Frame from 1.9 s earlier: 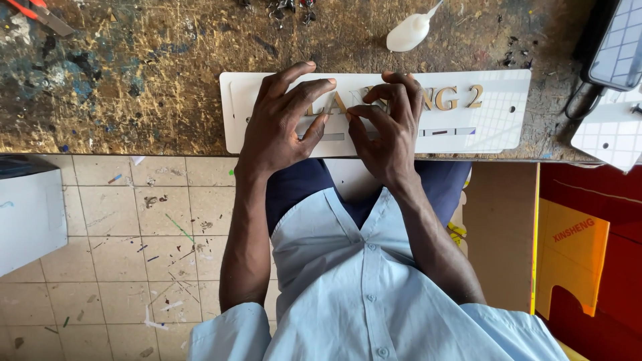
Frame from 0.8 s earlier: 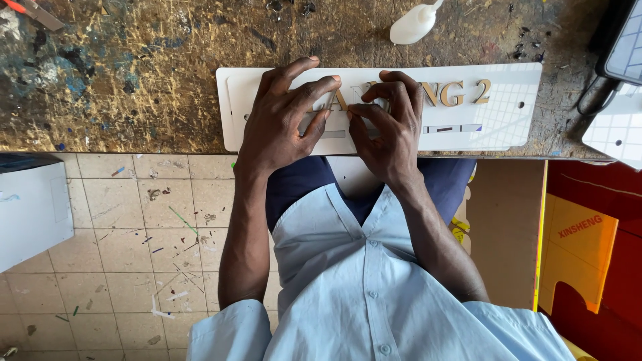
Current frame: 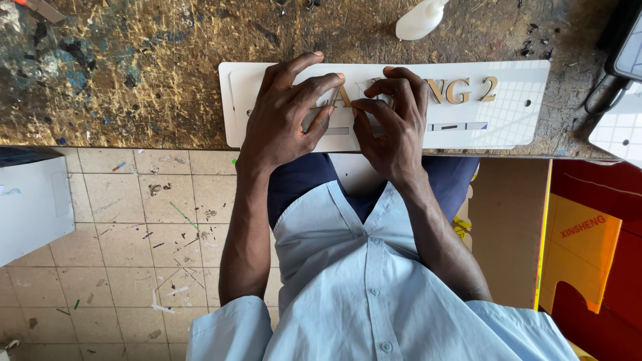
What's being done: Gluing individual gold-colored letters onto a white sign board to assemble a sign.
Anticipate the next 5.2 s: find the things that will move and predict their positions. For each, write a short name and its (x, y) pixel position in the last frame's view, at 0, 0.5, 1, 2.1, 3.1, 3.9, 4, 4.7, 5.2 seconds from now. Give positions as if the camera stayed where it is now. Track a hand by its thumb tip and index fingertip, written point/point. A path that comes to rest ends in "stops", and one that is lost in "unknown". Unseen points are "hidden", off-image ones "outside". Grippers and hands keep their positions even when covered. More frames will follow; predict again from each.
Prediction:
right hand: (359, 108)/(355, 105) (360, 108)/(355, 104) (359, 108)/(355, 105) (372, 101)/(365, 100) (380, 103)/(378, 98) (356, 105)/(358, 106) stops

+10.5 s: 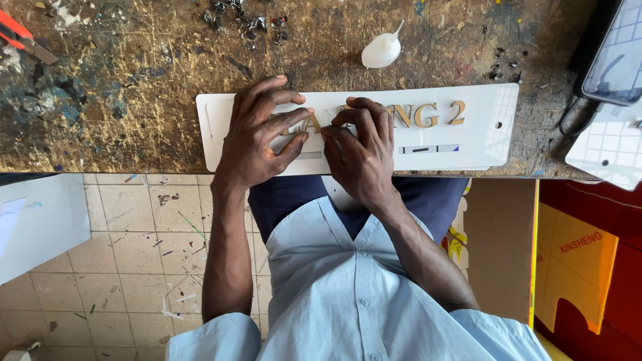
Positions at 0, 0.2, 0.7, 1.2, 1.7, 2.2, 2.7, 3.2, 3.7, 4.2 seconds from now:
right hand: (327, 131)/(324, 132) (328, 131)/(324, 132) (327, 130)/(324, 132) (328, 131)/(324, 132) (329, 131)/(324, 132) (330, 131)/(325, 133) (330, 131)/(325, 133) (341, 130)/(330, 124) (384, 122)/(382, 117) (367, 70)/(388, 34)

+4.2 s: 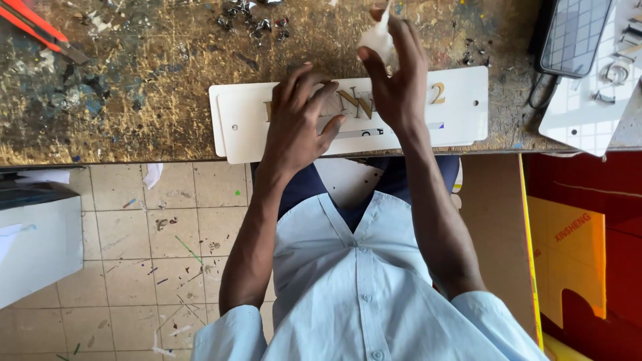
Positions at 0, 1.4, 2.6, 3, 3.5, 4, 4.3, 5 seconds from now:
white glue bottle: (378, 42) (391, 93) (384, 97) (387, 98) (387, 98) (391, 98) (395, 101) (397, 98)
gold letter N: (347, 100) (266, 78) (278, 82) stops
left hand: (344, 116)/(335, 83) (268, 91)/(259, 74) (279, 93)/(271, 76) stops
right hand: (359, 48)/(375, 18) (379, 93)/(396, 81) (373, 95)/(386, 89) (377, 94)/(391, 92) (379, 93)/(393, 92) (384, 93)/(395, 96) (388, 94)/(396, 94) (390, 89)/(402, 99)

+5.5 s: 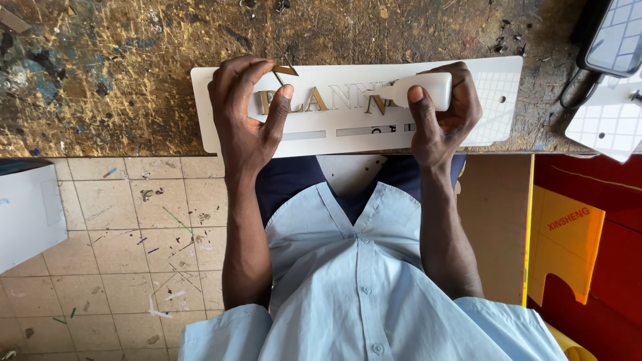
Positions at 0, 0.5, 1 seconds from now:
white glue bottle: (419, 92) (420, 90) (404, 95)
right hand: (416, 88)/(427, 94) (417, 87)/(426, 89) (396, 98)/(411, 85)

